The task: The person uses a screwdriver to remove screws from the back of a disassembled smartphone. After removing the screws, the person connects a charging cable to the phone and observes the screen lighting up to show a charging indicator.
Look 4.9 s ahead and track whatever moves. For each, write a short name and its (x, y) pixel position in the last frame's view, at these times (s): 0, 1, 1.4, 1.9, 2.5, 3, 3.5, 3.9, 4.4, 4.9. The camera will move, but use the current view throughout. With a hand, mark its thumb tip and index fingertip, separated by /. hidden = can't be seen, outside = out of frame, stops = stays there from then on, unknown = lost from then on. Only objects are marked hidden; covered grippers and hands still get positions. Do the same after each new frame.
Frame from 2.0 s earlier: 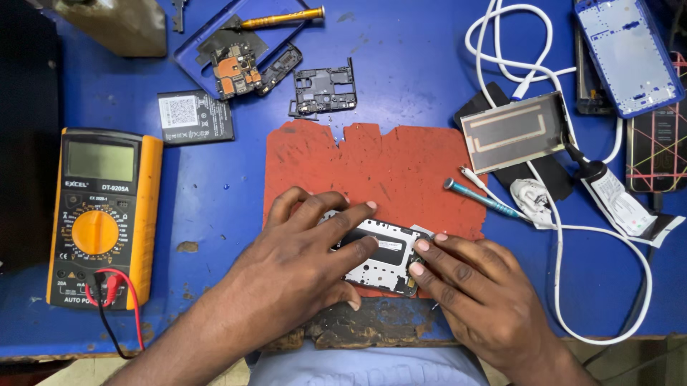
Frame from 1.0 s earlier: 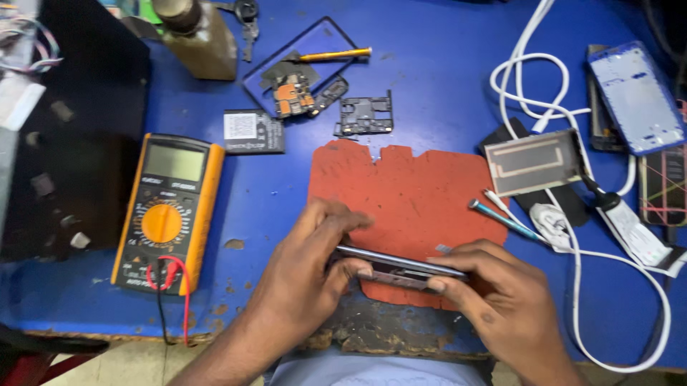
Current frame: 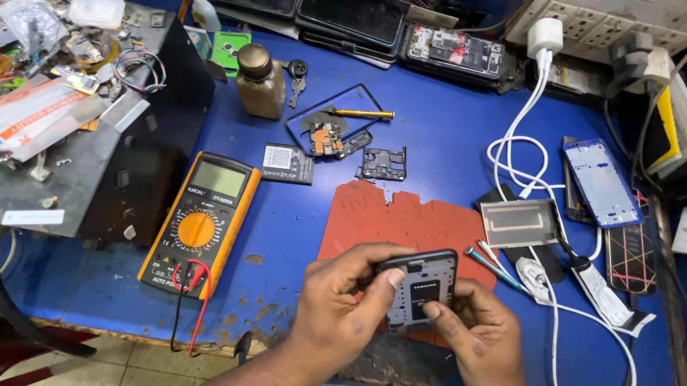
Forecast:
disassembled Samsung smartphone: (421, 289) (426, 312) (423, 307) (435, 299) (430, 290) (377, 330) (391, 309) (388, 303) (386, 295) (388, 289)
teal precision screwdriver: (497, 270) (497, 270) (497, 270) (497, 270) (497, 270) (497, 270) (495, 257) (501, 259) (517, 261) (480, 275)
left hand: (393, 276)/(405, 258) (395, 324)/(412, 297) (390, 299)/(396, 284) (371, 285)/(386, 270) (397, 285)/(395, 285) (370, 290)/(367, 291) (405, 291)/(403, 283) (423, 340)/(422, 266) (400, 328)/(411, 267) (404, 327)/(407, 279)
right hand: (431, 308)/(429, 291) (445, 321)/(440, 300) (452, 313)/(458, 299) (469, 308)/(473, 297) (470, 293)/(466, 283) (393, 357)/(408, 347) (509, 271)/(514, 262) (503, 276)/(517, 269) (529, 278)/(523, 255) (478, 285)/(480, 270)

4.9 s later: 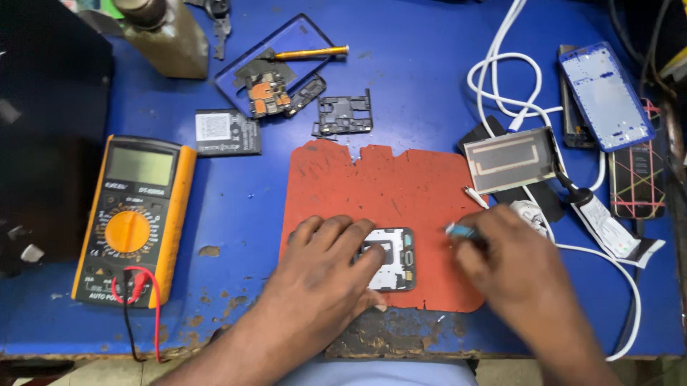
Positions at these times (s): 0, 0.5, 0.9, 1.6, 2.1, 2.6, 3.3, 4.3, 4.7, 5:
disassembled Samsung smartphone: (367, 259) (376, 259) (376, 259) (376, 259) (376, 259) (376, 259) (376, 259) (381, 259) (379, 258) (379, 254)
teal precision screwdriver: (464, 232) (448, 122) (447, 124) (477, 208) (480, 217) (476, 224) (461, 225) (413, 233) (423, 217) (419, 225)
left hand: (382, 307)/(380, 255) (301, 172)/(331, 156) (335, 164)/(330, 164) (392, 219)/(388, 207) (388, 211)/(392, 203) (391, 211)/(401, 210) (396, 213)/(400, 211) (370, 231)/(367, 227) (369, 227)/(367, 225) (376, 259)/(377, 219)
right hand: (461, 245)/(463, 229) (440, 131)/(475, 99) (438, 136)/(475, 103) (473, 219)/(524, 200) (477, 225)/(531, 215) (468, 233)/(524, 225) (459, 238)/(503, 226) (422, 252)/(422, 239) (417, 235)/(441, 207) (424, 240)/(436, 218)

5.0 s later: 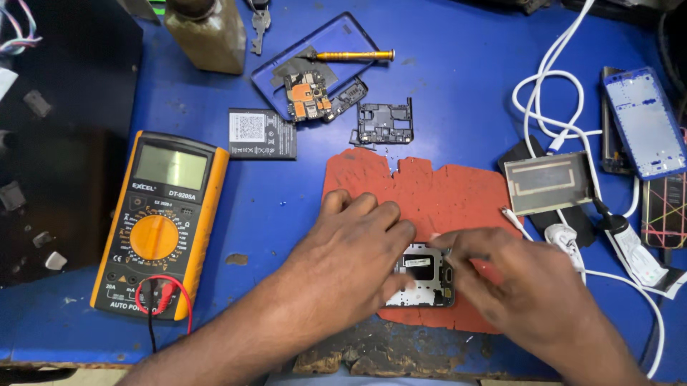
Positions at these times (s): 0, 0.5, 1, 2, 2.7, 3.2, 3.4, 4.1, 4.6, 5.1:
disassembled Samsung smartphone: (401, 277) (405, 274) (407, 270) (416, 264) (423, 264) (419, 266) (417, 266) (417, 265) (429, 265) (429, 265)
teal precision screwdriver: (451, 253) (506, 202) (491, 180) (501, 284) (482, 302) (475, 300) (484, 302) (545, 225) (434, 135) (509, 207)
left hand: (404, 285)/(405, 244) (382, 312)/(385, 260) (403, 233)/(395, 206) (413, 315)/(429, 226) (408, 309)/(420, 234) (406, 312)/(422, 234) (404, 311)/(420, 236) (373, 305)/(379, 247) (386, 222)/(380, 207) (408, 235)/(402, 202)
right hand: (450, 265)/(465, 245) (491, 207)/(525, 174) (475, 185)/(518, 159) (484, 295)/(525, 274) (476, 312)/(508, 286) (476, 321)/(485, 304) (473, 306)/(489, 293) (530, 234)/(578, 210) (425, 150)/(446, 119) (487, 213)/(543, 189)

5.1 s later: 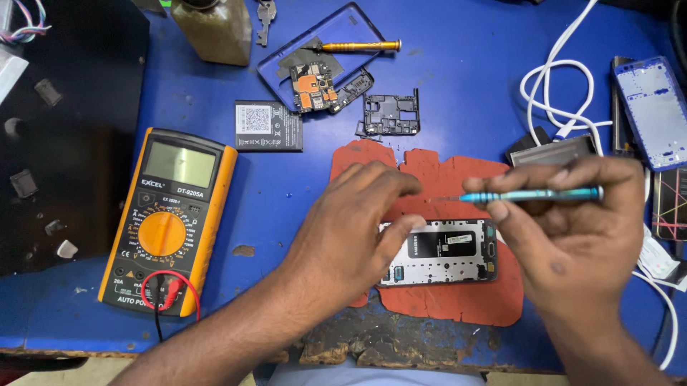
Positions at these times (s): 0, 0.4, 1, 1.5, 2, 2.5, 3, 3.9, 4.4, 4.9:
teal precision screwdriver: (521, 196) (512, 228) (487, 231) (462, 220) (445, 221) (467, 209) (448, 120) (518, 220) (515, 226) (502, 267)
left hand: (418, 224)/(412, 191) (425, 235)/(418, 223) (415, 255)/(419, 208) (407, 294)/(398, 224) (401, 294)/(399, 224) (403, 297)/(399, 231) (398, 215)/(386, 207) (425, 230)/(417, 220) (424, 231)/(415, 225) (427, 302)/(445, 226)
right hand: (497, 202)/(556, 178) (492, 235)/(548, 214) (468, 238)/(505, 218) (445, 227)/(476, 194) (438, 238)/(459, 207) (445, 224)/(463, 198) (433, 130)/(463, 99) (494, 231)/(557, 204) (496, 234)/(554, 213) (483, 281)/(521, 256)

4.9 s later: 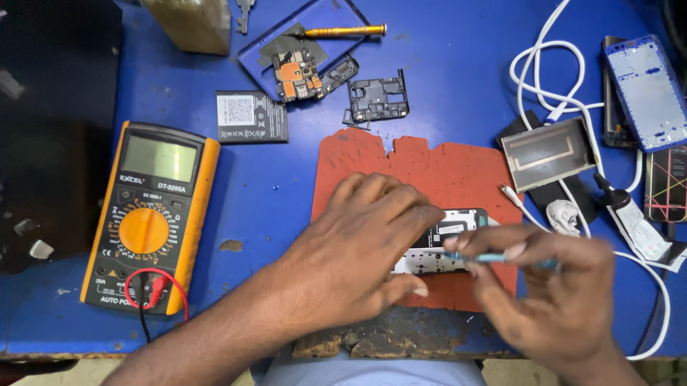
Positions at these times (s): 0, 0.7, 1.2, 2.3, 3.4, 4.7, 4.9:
teal precision screwdriver: (494, 258) (451, 287) (443, 280) (448, 116) (495, 216) (405, 221) (413, 209)
left hand: (418, 295)/(435, 218) (398, 283)/(419, 214) (396, 286)/(417, 216) (387, 213)/(379, 184) (407, 223)/(402, 212) (348, 166)/(359, 145) (345, 169)/(361, 148)
right hand: (475, 273)/(512, 247) (451, 315)/(466, 301) (442, 304)/(450, 289) (430, 124)/(461, 86) (478, 218)/(536, 195) (388, 233)/(391, 213) (381, 230)/(388, 209)

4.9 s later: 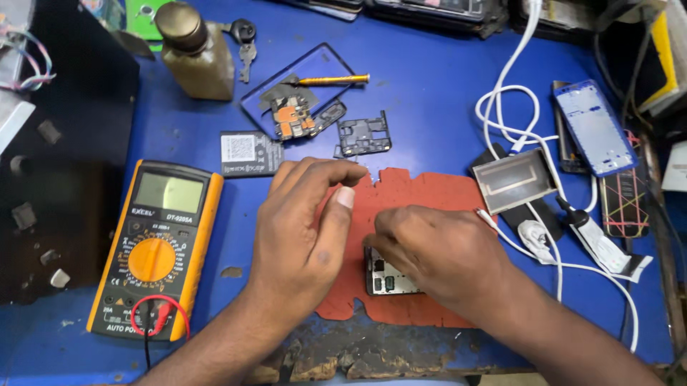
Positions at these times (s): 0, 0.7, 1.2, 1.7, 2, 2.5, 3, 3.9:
teal precision screwdriver: (402, 228) (422, 188) (438, 159) (427, 154) (471, 204) (481, 235) (480, 238) (449, 281)
left hand: (342, 193)/(355, 175) (341, 196)/(361, 177) (343, 194)/(358, 178) (345, 191)/(356, 176) (393, 233)/(387, 203) (402, 241)/(395, 235) (402, 243)/(393, 239) (364, 301)/(397, 232)
right hand: (375, 248)/(380, 228) (377, 254)/(379, 235) (420, 175)/(439, 141) (414, 163)/(439, 133) (454, 214)/(496, 181) (463, 242)/(511, 219) (461, 244)/(510, 223) (434, 291)/(459, 274)

